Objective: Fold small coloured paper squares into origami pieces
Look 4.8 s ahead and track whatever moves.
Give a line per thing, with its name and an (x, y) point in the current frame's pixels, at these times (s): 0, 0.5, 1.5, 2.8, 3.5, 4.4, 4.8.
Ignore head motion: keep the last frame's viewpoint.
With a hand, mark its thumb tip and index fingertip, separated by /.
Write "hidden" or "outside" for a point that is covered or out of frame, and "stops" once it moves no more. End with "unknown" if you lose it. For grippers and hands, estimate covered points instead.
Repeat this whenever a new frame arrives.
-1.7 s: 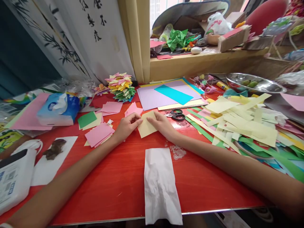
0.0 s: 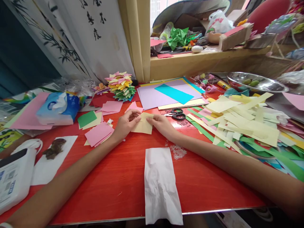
pale yellow origami paper square: (144, 124) (147, 125) (151, 127) (150, 129) (150, 132) (152, 125) (150, 137)
left hand: (141, 118)/(141, 114) (142, 120)/(145, 118) (145, 127)/(151, 123) (143, 123)/(146, 122) (145, 123)/(143, 123) (145, 130)/(148, 117) (145, 125)/(144, 123)
right hand: (147, 118)/(145, 122) (150, 114)/(147, 121) (150, 114)/(151, 121) (148, 118)/(151, 125) (147, 121)/(149, 128) (150, 115)/(150, 120) (142, 128)/(146, 133)

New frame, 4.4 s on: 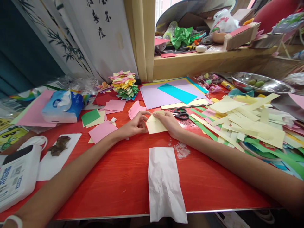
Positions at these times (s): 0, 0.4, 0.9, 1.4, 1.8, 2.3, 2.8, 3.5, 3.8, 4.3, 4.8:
pale yellow origami paper square: (155, 124) (154, 136) (152, 138) (137, 111) (146, 113) (151, 108) (150, 108) (147, 111) stops
left hand: (149, 129)/(152, 116) (149, 124)/(148, 122) (149, 124)/(148, 125) (127, 107)/(126, 108) (136, 114)/(136, 111) (139, 116)/(143, 109) (145, 123)/(152, 119) (144, 115)/(143, 119) (143, 115)/(143, 115) stops
right hand: (154, 114)/(153, 119) (146, 127)/(150, 132) (145, 127)/(148, 130) (146, 121)/(144, 116) (145, 120)/(141, 124) (146, 120)/(142, 120) (151, 116)/(151, 122) (149, 116)/(148, 123) (148, 118)/(149, 124) (147, 118)/(148, 127) (148, 117)/(150, 127)

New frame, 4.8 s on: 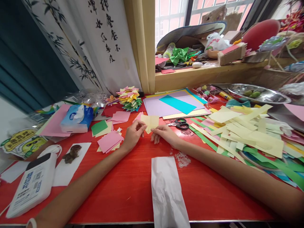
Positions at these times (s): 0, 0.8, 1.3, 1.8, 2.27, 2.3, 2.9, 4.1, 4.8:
pale yellow origami paper square: (151, 123) (150, 123) (153, 124) (154, 125) (153, 125) (153, 125) (146, 119) (148, 129) (151, 132)
right hand: (150, 128)/(153, 137) (151, 127)/(153, 137) (150, 131)/(149, 135) (149, 134)/(150, 137) (149, 135)/(150, 138) (149, 135)/(150, 138) (152, 128)/(153, 132) (153, 126)/(154, 132) (154, 125)/(151, 130)

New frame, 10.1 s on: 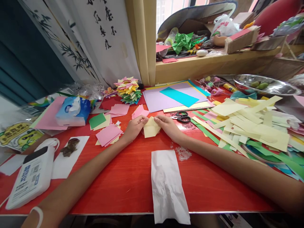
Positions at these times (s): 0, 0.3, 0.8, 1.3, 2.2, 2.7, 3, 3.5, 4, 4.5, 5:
left hand: (148, 119)/(149, 124) (149, 120)/(151, 123) (150, 121)/(151, 122) (150, 121)/(150, 121) (151, 123)/(152, 120) stops

